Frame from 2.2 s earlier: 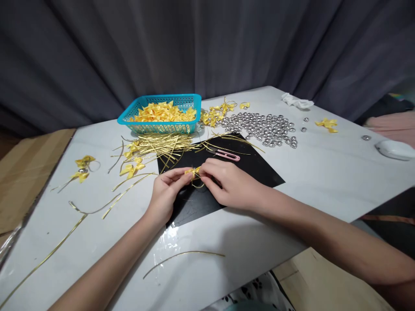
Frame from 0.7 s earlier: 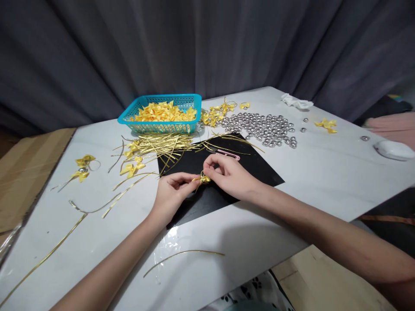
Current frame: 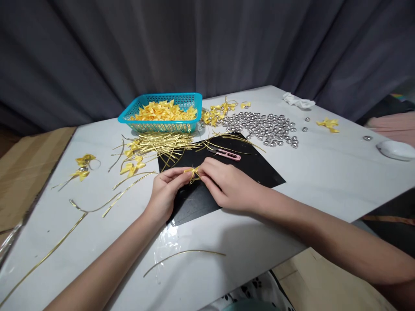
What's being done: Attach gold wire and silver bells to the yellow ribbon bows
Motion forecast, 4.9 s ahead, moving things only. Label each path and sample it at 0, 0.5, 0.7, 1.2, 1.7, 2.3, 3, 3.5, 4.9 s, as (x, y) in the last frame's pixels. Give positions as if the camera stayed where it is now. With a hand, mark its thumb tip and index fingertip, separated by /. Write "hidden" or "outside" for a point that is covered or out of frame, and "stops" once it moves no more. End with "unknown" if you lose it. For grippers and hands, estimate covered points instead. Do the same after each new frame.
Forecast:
yellow ribbon bow with gold wire and bell: (194, 172) (194, 172) (195, 172) (195, 171) (195, 170) (194, 174) (198, 173) (199, 174) (202, 178)
left hand: (195, 173)/(192, 171) (194, 173)/(191, 170) (193, 173)/(191, 170) (194, 174)/(190, 171) (193, 174)/(190, 171) (195, 175)/(191, 172) (196, 176)/(192, 173) (198, 177)/(195, 175) (202, 179)/(199, 178)
right hand: (203, 177)/(200, 181) (206, 185)/(197, 184) (205, 187)/(195, 185) (196, 170)/(204, 172) (193, 184)/(192, 185) (195, 167)/(190, 169) (200, 153)/(201, 157) (199, 153)/(201, 158) (218, 140)/(222, 139)

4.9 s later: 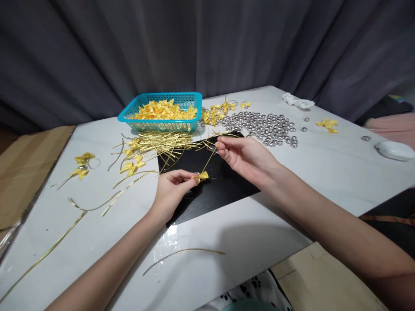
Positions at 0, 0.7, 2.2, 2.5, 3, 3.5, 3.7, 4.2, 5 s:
yellow ribbon bow with gold wire and bell: (202, 176) (203, 177) (200, 171) (198, 174) (200, 177) (199, 170) (197, 168) (198, 166) (193, 168)
left hand: (202, 178)/(199, 177) (200, 177)/(199, 175) (200, 170)/(199, 171) (197, 173)/(200, 169) (200, 174)/(203, 173) (200, 172)/(196, 168) (198, 170)/(194, 169) (197, 170)/(192, 170) (192, 169)/(186, 172)
right hand: (218, 139)/(222, 138) (223, 144)/(221, 140) (219, 139)/(220, 143) (228, 127)/(231, 133) (228, 126)/(230, 128) (207, 149)/(210, 151) (198, 166)/(203, 166) (194, 171)/(200, 174) (193, 171)/(196, 180)

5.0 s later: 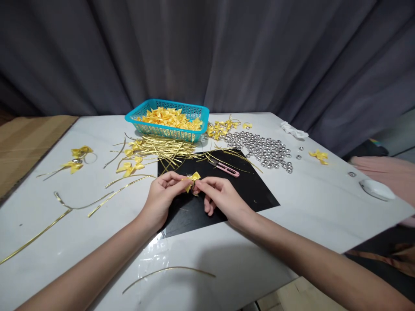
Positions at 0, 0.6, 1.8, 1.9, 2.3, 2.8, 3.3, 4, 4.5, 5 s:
yellow ribbon bow with gold wire and bell: (193, 179) (194, 181) (195, 182) (196, 182) (203, 194) (199, 189) (197, 183) (193, 181) (193, 182) (196, 186)
left hand: (193, 180)/(186, 182) (193, 181)/(186, 183) (193, 183)/(187, 184) (195, 185)/(188, 186) (203, 198)/(195, 197) (200, 192)/(192, 192) (196, 186)/(188, 184) (193, 181)/(184, 181) (193, 182)/(184, 182) (195, 187)/(186, 186)
right hand: (194, 181)/(195, 191) (196, 185)/(196, 190) (199, 186)/(201, 190) (199, 184)/(203, 187) (202, 184)/(202, 186) (206, 179)/(208, 183) (207, 187)/(206, 192) (199, 197)/(193, 197) (200, 201)/(194, 204) (207, 184)/(205, 187)

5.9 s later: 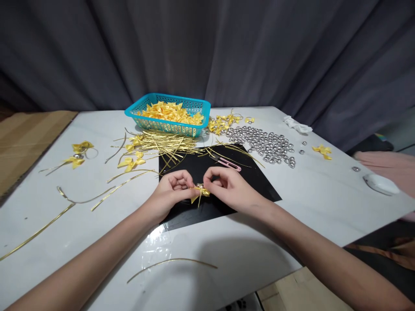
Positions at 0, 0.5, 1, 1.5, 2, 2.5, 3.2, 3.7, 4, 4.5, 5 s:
yellow ribbon bow with gold wire and bell: (201, 191) (196, 185) (196, 180) (193, 181) (193, 177) (196, 177) (196, 177) (196, 177) (196, 177) (195, 183) (200, 182)
left hand: (203, 193)/(191, 189) (198, 183)/(187, 183) (199, 179)/(188, 179) (198, 178)/(189, 178) (196, 177)/(179, 178) (198, 178)/(183, 178) (197, 178)/(183, 178) (198, 179)/(182, 177) (199, 179)/(180, 179) (202, 183)/(180, 181) (205, 185)/(180, 184)
right hand: (203, 186)/(206, 189) (206, 195)/(206, 200) (206, 192)/(200, 193) (209, 197)/(197, 191) (192, 194)/(195, 198) (195, 189)/(203, 202) (197, 190)/(208, 203) (195, 188)/(200, 201) (192, 188)/(198, 201) (197, 176)/(197, 177) (200, 171)/(203, 175)

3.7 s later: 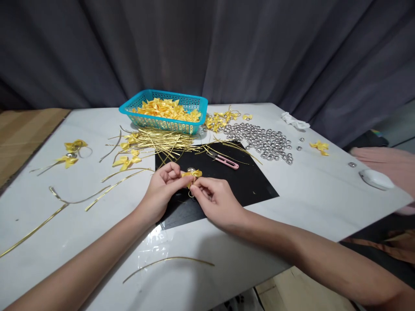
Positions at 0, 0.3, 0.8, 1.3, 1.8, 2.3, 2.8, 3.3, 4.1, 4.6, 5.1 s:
yellow ribbon bow with gold wire and bell: (193, 175) (193, 175) (192, 181) (197, 180) (197, 178) (197, 180) (196, 178) (196, 177) (197, 181) (199, 184) (201, 189)
left hand: (195, 176)/(179, 175) (195, 177)/(176, 177) (198, 181)/(176, 179) (202, 182)/(177, 182) (199, 182)/(176, 183) (199, 183)/(175, 184) (197, 181)/(173, 183) (196, 178)/(171, 187) (194, 182)/(173, 192) (199, 181)/(199, 167) (199, 187)/(204, 188)
right hand: (191, 186)/(197, 199) (189, 186)/(195, 199) (194, 174)/(194, 175) (197, 168)/(199, 172) (212, 152)/(217, 157) (225, 140)/(229, 151) (216, 164)/(220, 161) (226, 154)/(226, 150) (232, 147)/(232, 146) (227, 151)/(227, 150) (228, 151)/(228, 149)

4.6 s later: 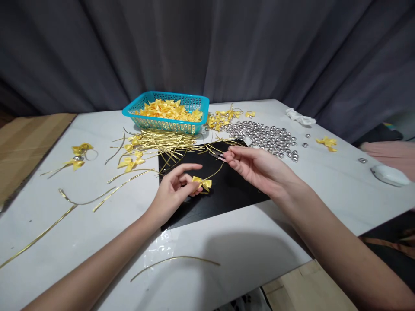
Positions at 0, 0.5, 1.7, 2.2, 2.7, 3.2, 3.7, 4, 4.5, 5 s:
yellow ribbon bow with gold wire and bell: (202, 184) (204, 189) (206, 200) (208, 203) (212, 187) (211, 189) stops
pink thread snips: (220, 157) (220, 157) (220, 157) (231, 157) (231, 153) (239, 181) (230, 187) (227, 188) stops
left hand: (202, 181)/(202, 167) (202, 186)/(207, 188) (215, 183)/(217, 174) (215, 189)/(211, 157) (211, 187)/(207, 156) (208, 175)/(205, 156) stops
right hand: (230, 150)/(230, 149) (231, 150)/(231, 148) (210, 143)/(210, 149) (226, 164)/(231, 155) (233, 156)/(233, 154) (236, 189)/(243, 192) (224, 188)/(232, 196) (222, 186)/(232, 193) stops

